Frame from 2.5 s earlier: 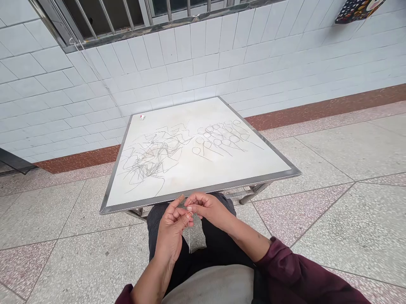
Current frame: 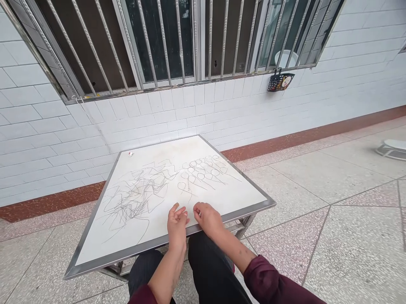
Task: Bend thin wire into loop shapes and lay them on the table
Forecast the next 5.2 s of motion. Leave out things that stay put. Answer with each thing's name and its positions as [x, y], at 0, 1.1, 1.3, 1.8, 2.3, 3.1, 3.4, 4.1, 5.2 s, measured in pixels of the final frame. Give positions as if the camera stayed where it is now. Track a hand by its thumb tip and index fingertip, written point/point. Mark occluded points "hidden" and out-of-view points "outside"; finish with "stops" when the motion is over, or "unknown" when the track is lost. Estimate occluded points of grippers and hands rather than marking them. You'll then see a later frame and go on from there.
thin metal wire: [190, 199] [201, 194] stops
thin metal wire: [148, 223] [148, 223] [148, 223] [147, 229] [148, 228] [156, 232] [158, 234] [164, 240] [156, 261]
left hand: [187, 212]/[180, 206] [174, 266]/[179, 262] [173, 268]/[179, 264] [172, 272]/[179, 269] [172, 274]/[181, 268] [171, 273]/[178, 269] [172, 273]/[178, 271] [142, 260]/[146, 246] [149, 270]/[156, 251]
right hand: [197, 212]/[195, 213] [204, 199]/[203, 198] [206, 199]/[203, 198] [155, 231]/[150, 232] [152, 233]/[155, 235] [163, 248]/[162, 247] [165, 247]/[165, 249] [171, 237]/[173, 240] [169, 262]/[163, 263]

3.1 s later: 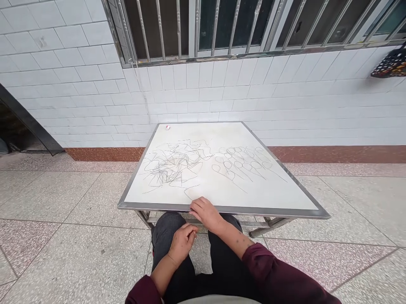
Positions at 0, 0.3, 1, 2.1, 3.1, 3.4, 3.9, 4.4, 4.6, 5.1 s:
thin metal wire: [189, 197] [191, 199] [205, 203] [196, 218] [191, 221] [188, 221] [191, 223] stops
left hand: [194, 232]/[201, 232] [195, 233]/[201, 233] [178, 213]/[180, 204] [187, 222]/[193, 210] [189, 223]/[169, 198] [190, 227]/[175, 203] [189, 227]/[174, 205] [186, 224]/[180, 205] [187, 225]/[184, 203] [190, 228]/[193, 206]
right hand: [191, 211]/[190, 211] [193, 212]/[192, 213] [208, 204]/[208, 208] [204, 223]/[197, 222] [192, 226]/[186, 213] [194, 225]/[186, 210] [190, 227]/[187, 225] [193, 225]/[192, 227] stops

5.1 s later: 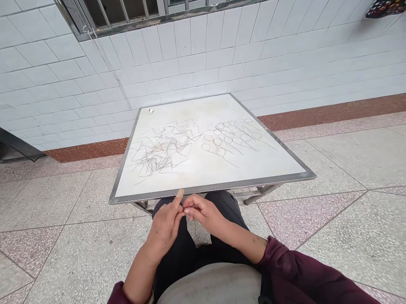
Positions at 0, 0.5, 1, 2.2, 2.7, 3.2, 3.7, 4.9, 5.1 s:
thin metal wire: [183, 209] [185, 210] [189, 208] [190, 213] [189, 213] [180, 212] [183, 211] [189, 205] [191, 204]
left hand: [182, 213]/[181, 192] [184, 213]/[182, 190] [184, 214]/[192, 198] [188, 225]/[203, 214] [191, 228]/[207, 218] [173, 214]/[172, 198] [173, 218]/[180, 198] [164, 211]/[183, 192] [173, 212]/[194, 196]
right hand: [186, 210]/[185, 210] [187, 207]/[188, 210] [188, 203]/[191, 205] [190, 204]/[191, 207] [190, 203]/[189, 211] [183, 215]/[182, 211] [194, 211]/[186, 214] [204, 205]/[200, 207] [196, 203]/[194, 205]

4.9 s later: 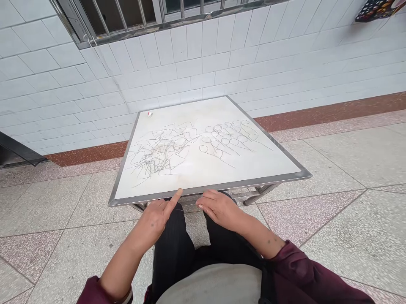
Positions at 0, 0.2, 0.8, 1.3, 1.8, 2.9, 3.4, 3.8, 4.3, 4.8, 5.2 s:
thin metal wire: [187, 205] [189, 205] [189, 206] [191, 206] [191, 208] [194, 217] [197, 220] [189, 212] [182, 203] [198, 187] [233, 164]
left hand: [162, 212]/[181, 192] [171, 212]/[192, 196] [184, 210]/[185, 193] [188, 206]/[181, 190] [187, 208]/[182, 196] [193, 212]/[181, 193] [196, 215]/[185, 194] [188, 209]/[176, 192] [177, 200]/[166, 189] [196, 184]/[188, 177] [191, 208]/[192, 203]
right hand: [202, 205]/[198, 207] [193, 204]/[192, 205] [194, 199]/[194, 205] [194, 201]/[194, 205] [192, 206]/[192, 202] [193, 203]/[186, 201] [191, 202]/[187, 208] [194, 195]/[188, 193] [186, 214]/[186, 213] [205, 194]/[203, 195] [238, 171]/[237, 172]

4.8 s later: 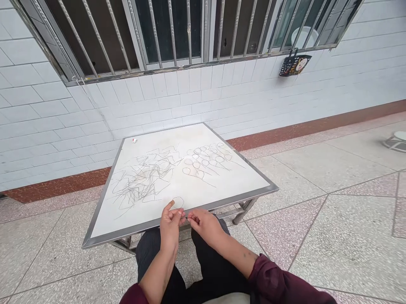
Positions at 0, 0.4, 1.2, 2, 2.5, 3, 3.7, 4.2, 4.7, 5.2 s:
thin metal wire: [184, 212] [214, 185] [218, 181] stops
thin metal wire: hidden hidden hidden [160, 190] [165, 192] [166, 190] [168, 190] [170, 196] [170, 212] [159, 231]
left hand: [181, 209]/[174, 202] [178, 237]/[179, 230] [171, 246]/[175, 241] [170, 253]/[178, 250] [169, 255]/[178, 248] [169, 254]/[178, 248] [169, 254]/[179, 249] [170, 255]/[179, 249] [170, 248]/[175, 240] [153, 243]/[153, 228]
right hand: [191, 219]/[189, 220] [220, 191]/[219, 193] [213, 191]/[209, 190] [164, 194]/[161, 194] [170, 194]/[169, 196] [172, 191]/[171, 192] [176, 187]/[177, 189] [178, 191]/[177, 188] [178, 207]/[175, 203] [170, 224]/[168, 223]

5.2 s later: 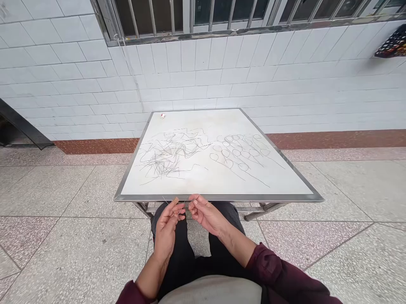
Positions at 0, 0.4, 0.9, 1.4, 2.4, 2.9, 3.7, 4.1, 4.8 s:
thin metal wire: [183, 203] [178, 206] [181, 215] [190, 220] [191, 215] [194, 222] [188, 211] stops
left hand: [176, 212]/[177, 200] [172, 210]/[173, 201] [174, 212]/[176, 203] [186, 221]/[182, 201] [186, 222]/[183, 203] [181, 215]/[182, 197] [180, 219]/[176, 196] [182, 216]/[173, 194] [178, 217]/[174, 196]
right hand: [195, 200]/[192, 200] [193, 205]/[188, 207] [195, 208]/[189, 201] [194, 208]/[187, 204] [194, 206]/[190, 209] [195, 211]/[193, 216] [197, 212]/[194, 213] [195, 211]/[191, 210] [194, 213]/[191, 212]

